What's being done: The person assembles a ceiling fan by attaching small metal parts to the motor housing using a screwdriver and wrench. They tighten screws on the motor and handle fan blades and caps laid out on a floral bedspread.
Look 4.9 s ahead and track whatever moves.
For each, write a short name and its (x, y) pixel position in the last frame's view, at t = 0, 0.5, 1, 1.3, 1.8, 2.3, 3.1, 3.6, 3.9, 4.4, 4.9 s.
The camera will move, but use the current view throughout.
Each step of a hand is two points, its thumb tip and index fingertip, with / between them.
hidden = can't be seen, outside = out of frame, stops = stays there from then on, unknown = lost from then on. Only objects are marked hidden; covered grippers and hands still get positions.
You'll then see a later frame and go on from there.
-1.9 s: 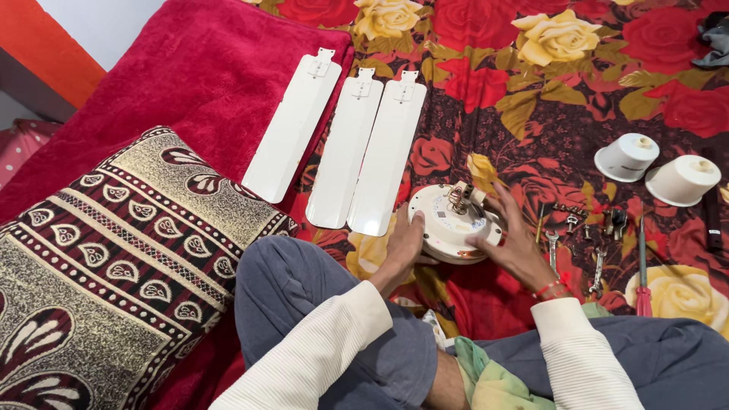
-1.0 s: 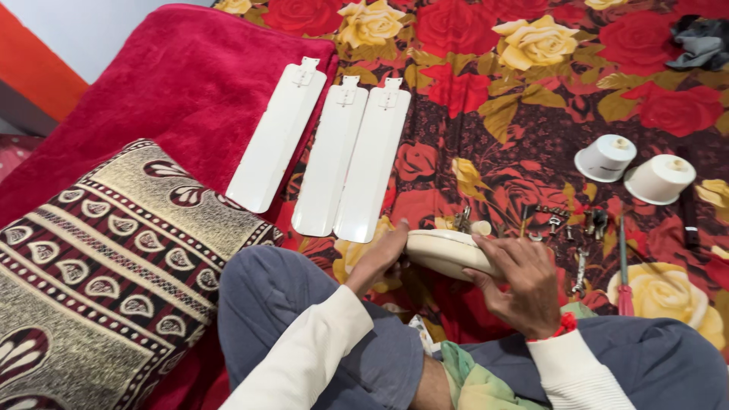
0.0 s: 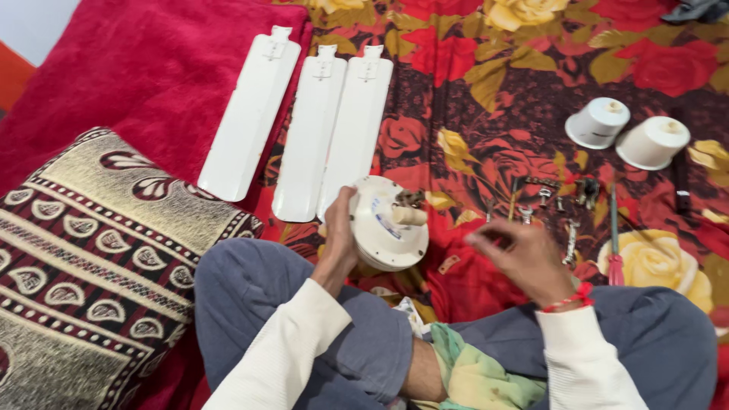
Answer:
white round fan motor housing: (386, 223) (389, 223) (386, 222) (386, 223) (393, 221) (400, 213) (426, 202) stops
yellow-handled screwdriver: (513, 202) (513, 202) (513, 202) (513, 202) (517, 213) (506, 187) (304, 204) (271, 219) (294, 217) (297, 215) (279, 220)
cream cylindrical fan capacitor: (409, 215) (410, 217) (407, 217) (408, 218) (420, 219) (436, 218) (457, 218) stops
left hand: (349, 189)/(365, 193) (353, 190)/(367, 196) (351, 191)/(361, 197) (351, 191)/(361, 197) (364, 189)/(361, 182) (401, 208)/(373, 164) (450, 222)/(410, 160) stops
right hand: (472, 243)/(475, 233) (480, 241)/(481, 231) (540, 216)/(553, 203) (536, 216)/(548, 209) (518, 219)/(529, 206) (594, 161)/(613, 156) (535, 172)/(548, 167) (498, 188)/(528, 172) (493, 185)/(524, 171) (486, 186)/(512, 172) (480, 189)/(503, 171)

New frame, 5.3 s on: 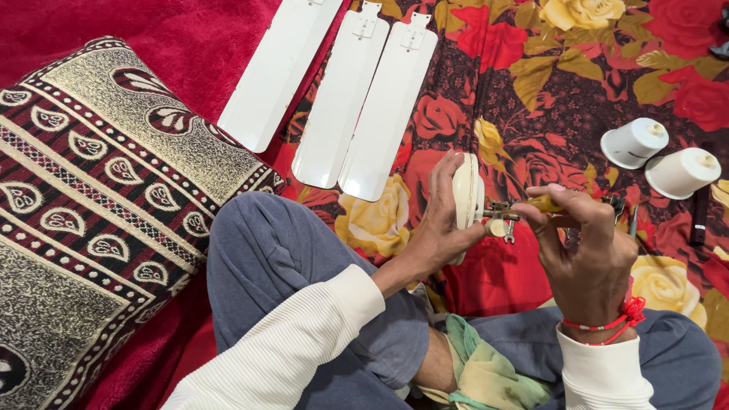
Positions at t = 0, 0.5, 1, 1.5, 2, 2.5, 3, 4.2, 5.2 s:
yellow-handled screwdriver: (540, 205) (530, 203) (529, 203) (530, 203) (532, 199) (527, 197) (523, 192) (525, 198) (525, 199)
right hand: (523, 207)/(560, 188) (523, 201)/(544, 190) (523, 200)/(541, 185) (541, 200)/(551, 191) (536, 202)/(556, 181) (547, 185)/(543, 173) (544, 186)/(536, 159) (528, 194)/(536, 172) (538, 189)/(543, 171)

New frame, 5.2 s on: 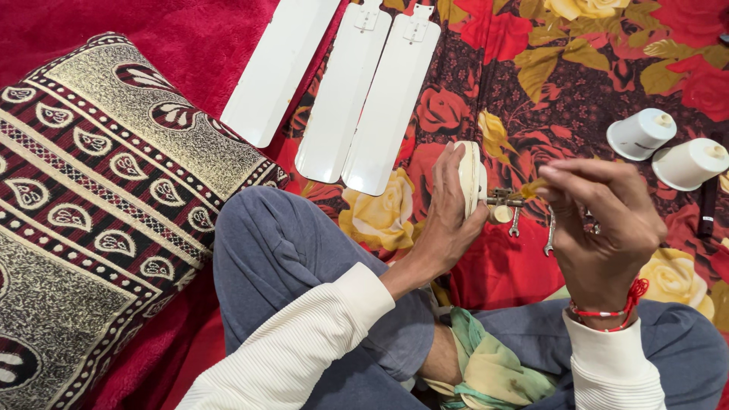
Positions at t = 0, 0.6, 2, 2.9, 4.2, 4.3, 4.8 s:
right hand: (545, 180)/(551, 161) (569, 183)/(560, 153) (574, 185)/(571, 157) (568, 181)/(569, 158) (550, 183)/(558, 158) (566, 180)/(569, 152) (543, 185)/(556, 160)

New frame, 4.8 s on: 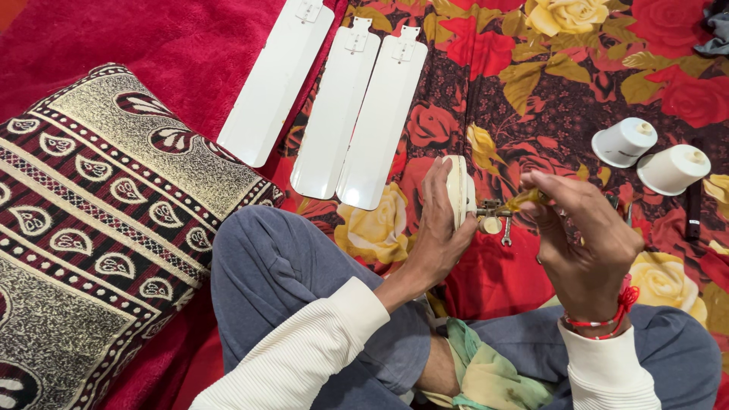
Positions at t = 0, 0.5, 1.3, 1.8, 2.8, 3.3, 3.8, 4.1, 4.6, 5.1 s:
yellow-handled screwdriver: (522, 200) (523, 200) (516, 206) (518, 204) (514, 205) (599, 213) (586, 228) (580, 235) (572, 244) (564, 213)
right hand: (524, 195)/(533, 172) (536, 194)/(536, 173) (531, 200)/(532, 182) (534, 197)/(537, 174) (524, 207)/(531, 183) (610, 197)/(618, 179) (494, 219)/(500, 208) (498, 217)/(502, 213) (503, 219)/(495, 210) (530, 204)/(536, 193)

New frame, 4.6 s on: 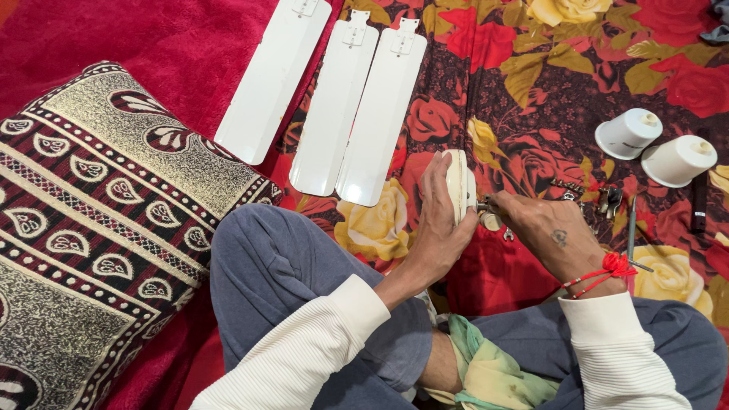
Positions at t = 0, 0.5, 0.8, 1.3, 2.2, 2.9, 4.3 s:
yellow-handled screwdriver: (578, 237) (569, 205) (568, 216) (588, 248) (509, 243) (507, 246) (499, 247)
right hand: (507, 212)/(499, 203) (535, 196)/(541, 185) (553, 215)/(557, 202) (536, 230)/(541, 218) (477, 239)/(499, 207) (488, 233)/(501, 215) (485, 234)/(499, 216)

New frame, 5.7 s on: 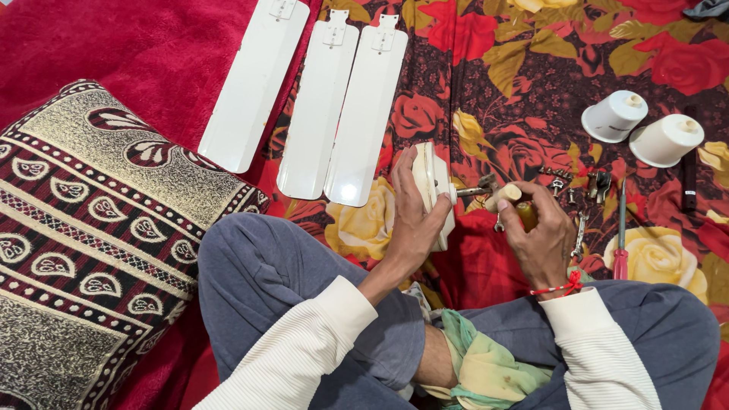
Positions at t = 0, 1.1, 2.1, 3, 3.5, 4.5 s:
white round fan motor housing: (433, 194) (431, 195) (406, 190) (400, 195) (400, 197) (442, 198)
yellow-handled screwdriver: (526, 215) (526, 207) (514, 211) (479, 223) (475, 233) (491, 228)
cream cylindrical fan capacitor: (503, 197) (506, 189) (470, 196) (449, 201) (446, 198) (479, 180)
left hand: (443, 195)/(412, 149) (444, 195)/(409, 148) (397, 172)/(370, 148) (383, 175)/(360, 157) (375, 175)/(355, 168) (426, 217)/(421, 208)
right hand: (504, 199)/(514, 187) (506, 196)/(516, 179) (488, 206)/(491, 197) (457, 220)/(463, 211) (449, 229)/(468, 250) (474, 238)/(486, 228)

